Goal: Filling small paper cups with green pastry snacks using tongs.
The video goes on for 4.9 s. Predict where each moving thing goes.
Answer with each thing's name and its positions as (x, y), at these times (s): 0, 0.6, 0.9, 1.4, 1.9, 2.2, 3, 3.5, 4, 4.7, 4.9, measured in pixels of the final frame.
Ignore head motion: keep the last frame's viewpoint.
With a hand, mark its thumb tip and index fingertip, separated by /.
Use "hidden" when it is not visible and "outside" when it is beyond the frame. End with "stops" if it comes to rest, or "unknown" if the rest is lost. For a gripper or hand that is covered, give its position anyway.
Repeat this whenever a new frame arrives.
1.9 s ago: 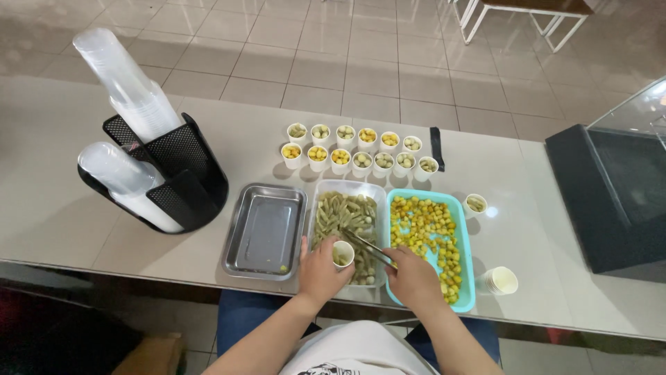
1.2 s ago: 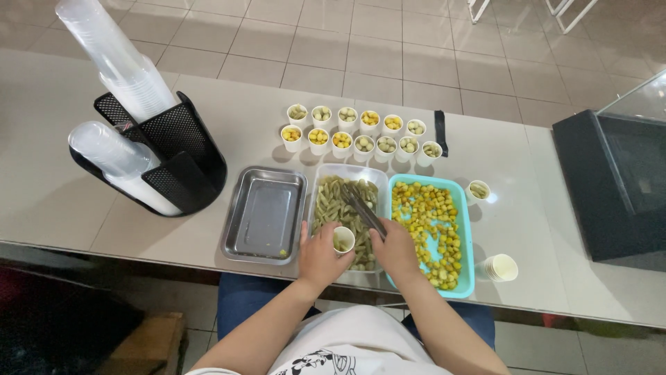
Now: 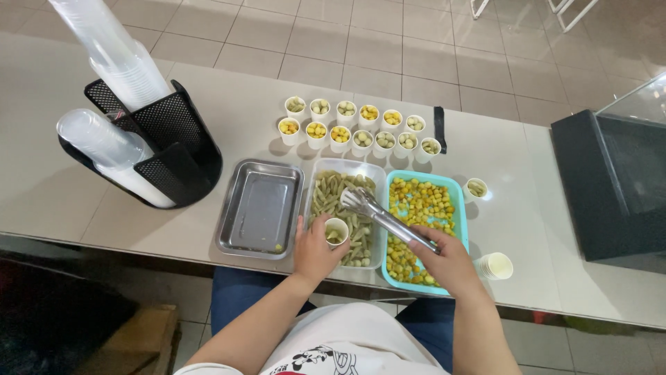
metal tongs: (388, 221) (358, 226) (340, 212) (354, 217) (375, 206) (376, 204) (349, 199) (368, 208) (385, 205) (386, 214) (377, 213)
right hand: (410, 245)/(409, 232) (375, 241)/(379, 254) (353, 235)/(348, 242) (369, 241)/(364, 233) (388, 246)/(391, 220) (387, 240)/(395, 213) (366, 239)/(363, 207) (378, 235)/(381, 213) (395, 235)/(401, 211) (396, 235)/(401, 222) (387, 232)/(391, 222)

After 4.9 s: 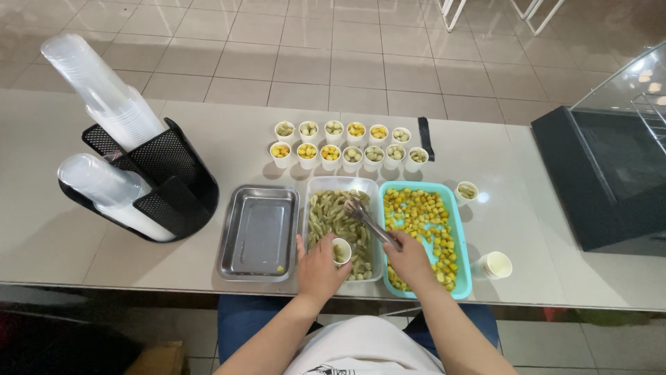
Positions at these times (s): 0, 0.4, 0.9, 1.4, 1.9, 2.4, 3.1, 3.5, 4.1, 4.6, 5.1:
metal tongs: (375, 226) (383, 225) (397, 240) (391, 232) (372, 247) (341, 222) (361, 224) (363, 228) (365, 246) (346, 222) (363, 231)
right hand: (386, 245)/(389, 234) (396, 244)/(397, 233) (420, 260)/(415, 243) (415, 255)/(413, 238) (387, 257)/(391, 265) (347, 242)/(341, 244) (385, 251)/(386, 231) (392, 259)/(393, 235) (378, 257)/(384, 267) (355, 236)/(350, 248) (381, 252)/(383, 241)

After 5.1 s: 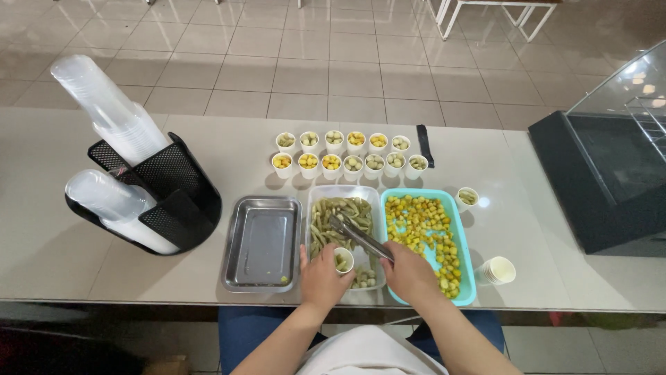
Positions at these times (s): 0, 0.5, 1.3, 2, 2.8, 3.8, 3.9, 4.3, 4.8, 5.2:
metal tongs: (364, 240) (376, 222) (390, 243) (389, 235) (348, 230) (374, 219) (375, 217) (380, 218) (372, 269) (346, 245)
right hand: (383, 259)/(384, 248) (389, 244)/(397, 234) (419, 258)/(412, 249) (422, 252)/(415, 248) (355, 244)/(350, 260) (392, 247)/(396, 239) (394, 246)/(400, 237) (399, 245)/(405, 238) (388, 271)/(398, 283) (361, 257)/(363, 274)

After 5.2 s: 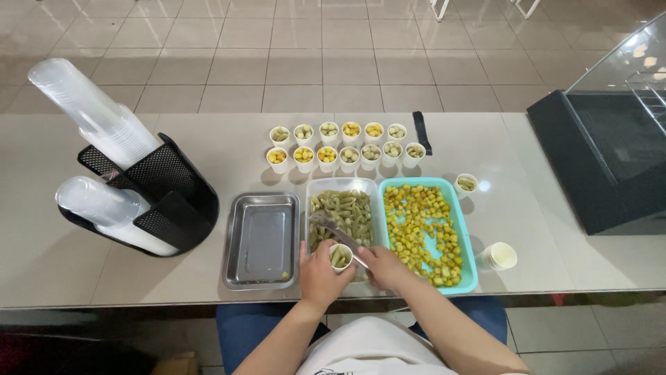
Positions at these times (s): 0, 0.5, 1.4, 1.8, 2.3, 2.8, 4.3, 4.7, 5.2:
metal tongs: (344, 237) (341, 226) (374, 205) (371, 206) (379, 257) (365, 233) (374, 209) (372, 212) (372, 232)
right hand: (360, 249)/(364, 266) (353, 240)/(350, 252) (392, 235)/(400, 224) (393, 239)/(402, 224) (399, 269)/(396, 285) (376, 246)/(372, 263) (391, 241)/(396, 228) (391, 241)/(398, 226) (385, 251)/(387, 233)

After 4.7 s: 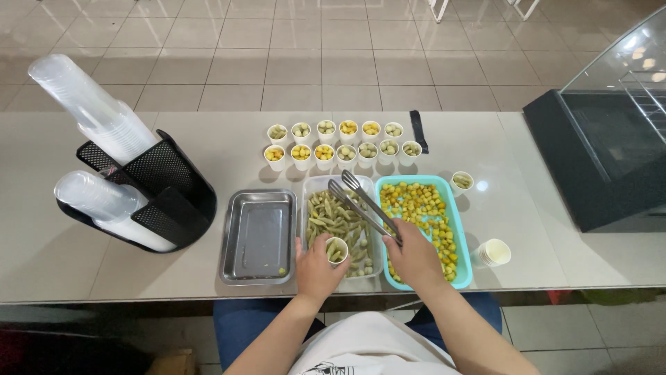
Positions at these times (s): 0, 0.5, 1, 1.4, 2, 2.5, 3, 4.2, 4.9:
metal tongs: (367, 209) (368, 229) (370, 218) (377, 218) (380, 239) (378, 241) (387, 218) (375, 226) (338, 222)
right hand: (385, 238)/(393, 223) (380, 248)/(383, 230) (389, 238)/(390, 226) (408, 236)/(402, 229) (410, 250)/(403, 239) (407, 251)/(399, 242) (414, 237)/(410, 227) (393, 239)/(402, 242) (343, 236)/(343, 243)

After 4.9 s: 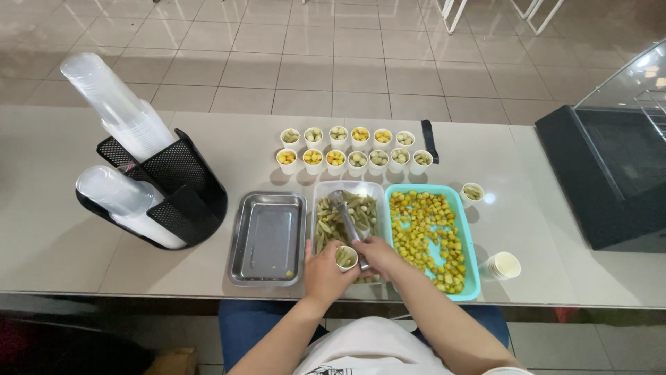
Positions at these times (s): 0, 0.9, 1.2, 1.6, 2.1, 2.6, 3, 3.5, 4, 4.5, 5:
metal tongs: (349, 226) (377, 217) (384, 211) (377, 251) (349, 225) (353, 229) (371, 228) (387, 218) (388, 217) (373, 245) (382, 232)
right hand: (354, 241)/(352, 247) (392, 247)/(399, 234) (403, 246)/(411, 230) (398, 259)/(406, 270) (358, 238)/(361, 257) (361, 240)/(358, 255) (386, 252)/(390, 253) (407, 250)/(415, 241) (409, 247)/(416, 238) (387, 260)/(398, 267) (405, 250)/(405, 244)

